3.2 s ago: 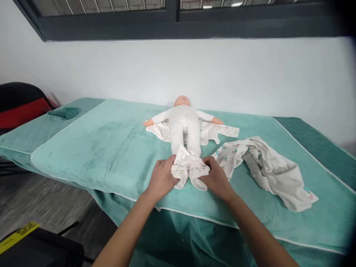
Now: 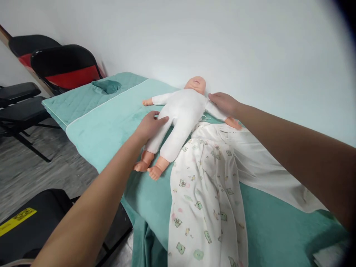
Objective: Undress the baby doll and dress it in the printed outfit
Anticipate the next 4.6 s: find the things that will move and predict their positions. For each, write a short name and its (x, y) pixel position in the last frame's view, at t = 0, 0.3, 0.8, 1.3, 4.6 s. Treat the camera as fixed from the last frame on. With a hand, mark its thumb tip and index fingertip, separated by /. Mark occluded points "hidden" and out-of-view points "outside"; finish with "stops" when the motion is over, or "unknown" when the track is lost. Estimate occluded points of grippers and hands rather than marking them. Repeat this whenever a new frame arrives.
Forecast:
baby pants with green animal print: (205, 204) (206, 212) (212, 248) hidden outside
white baby shirt with faint print: (261, 163) (290, 196) hidden hidden outside
left hand: (168, 117)/(164, 113) (202, 151)/(205, 140) (243, 181)/(252, 184) unknown
right hand: (210, 95)/(213, 102) (244, 131)/(249, 134) (286, 209)/(274, 201) (291, 264)/(266, 246) outside

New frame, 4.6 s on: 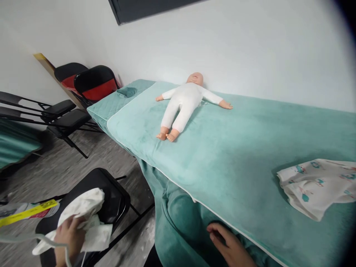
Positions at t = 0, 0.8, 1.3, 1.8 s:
right hand: (210, 233)/(206, 232) (209, 235)/(205, 234) (213, 236)/(206, 231) outside

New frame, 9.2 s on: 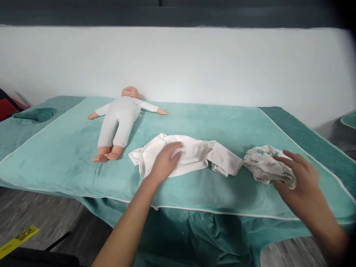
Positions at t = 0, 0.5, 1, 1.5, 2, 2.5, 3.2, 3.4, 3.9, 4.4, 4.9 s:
baby shirt with teal print: (184, 154) (177, 155) (178, 175) (183, 178) (186, 183) (185, 178) (190, 155) (193, 151) (185, 147) (182, 145) (182, 144)
baby pants with teal print: (239, 155) (274, 166) stops
left hand: (181, 153)/(185, 147) (150, 152)/(148, 149) (139, 154)/(138, 152) (172, 153)/(171, 152) (174, 151)/(167, 151) (171, 140)/(171, 138) (149, 134)/(146, 130) (153, 130)/(145, 127) (174, 136)/(177, 135) (173, 130)/(172, 127) (174, 131)/(173, 126)

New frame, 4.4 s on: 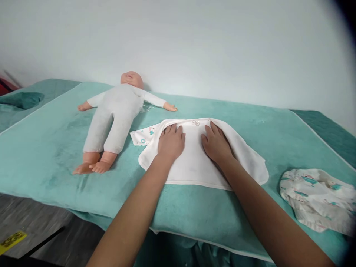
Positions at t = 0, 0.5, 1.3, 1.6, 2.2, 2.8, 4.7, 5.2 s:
baby doll with white cloth body: (120, 104) (120, 104) (120, 104) (120, 104) (120, 104) (120, 104) (118, 108) (140, 109)
baby shirt with teal print: (194, 154) (194, 152) (193, 153) (196, 153) (197, 151) (196, 152) (222, 160) (222, 160)
left hand: (184, 134)/(182, 128) (184, 134)/(183, 127) (185, 135)/(188, 132) (185, 138)/(189, 135) (183, 137)/(189, 134) (183, 136)/(188, 133) (104, 117)/(104, 110) (118, 112)/(125, 106)
right hand: (204, 135)/(205, 126) (204, 149)/(204, 138) (200, 141)/(199, 133) (252, 140)/(247, 135) (264, 132)/(267, 135) (261, 137)/(267, 139) unknown

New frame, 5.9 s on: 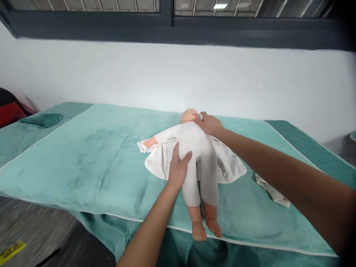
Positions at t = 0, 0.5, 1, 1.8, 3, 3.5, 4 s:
baby doll with white cloth body: (195, 142) (197, 143) (205, 148) (200, 149) (196, 141) (199, 148) (196, 145)
baby shirt with teal print: (224, 163) (224, 163) (175, 160) (176, 159) (176, 146) (191, 149) (227, 156)
left hand: (190, 152)/(179, 142) (183, 152)/(180, 147) (158, 142)/(160, 142) (166, 141)/(169, 142) (175, 121)/(178, 123) (213, 124)/(211, 127) (193, 141)/(190, 132)
right hand: (195, 119)/(198, 118) (160, 141)/(163, 138) (169, 139)/(172, 137) (186, 128)/(185, 126) (215, 130)/(212, 125) (206, 135)/(204, 129) (228, 133)/(231, 131)

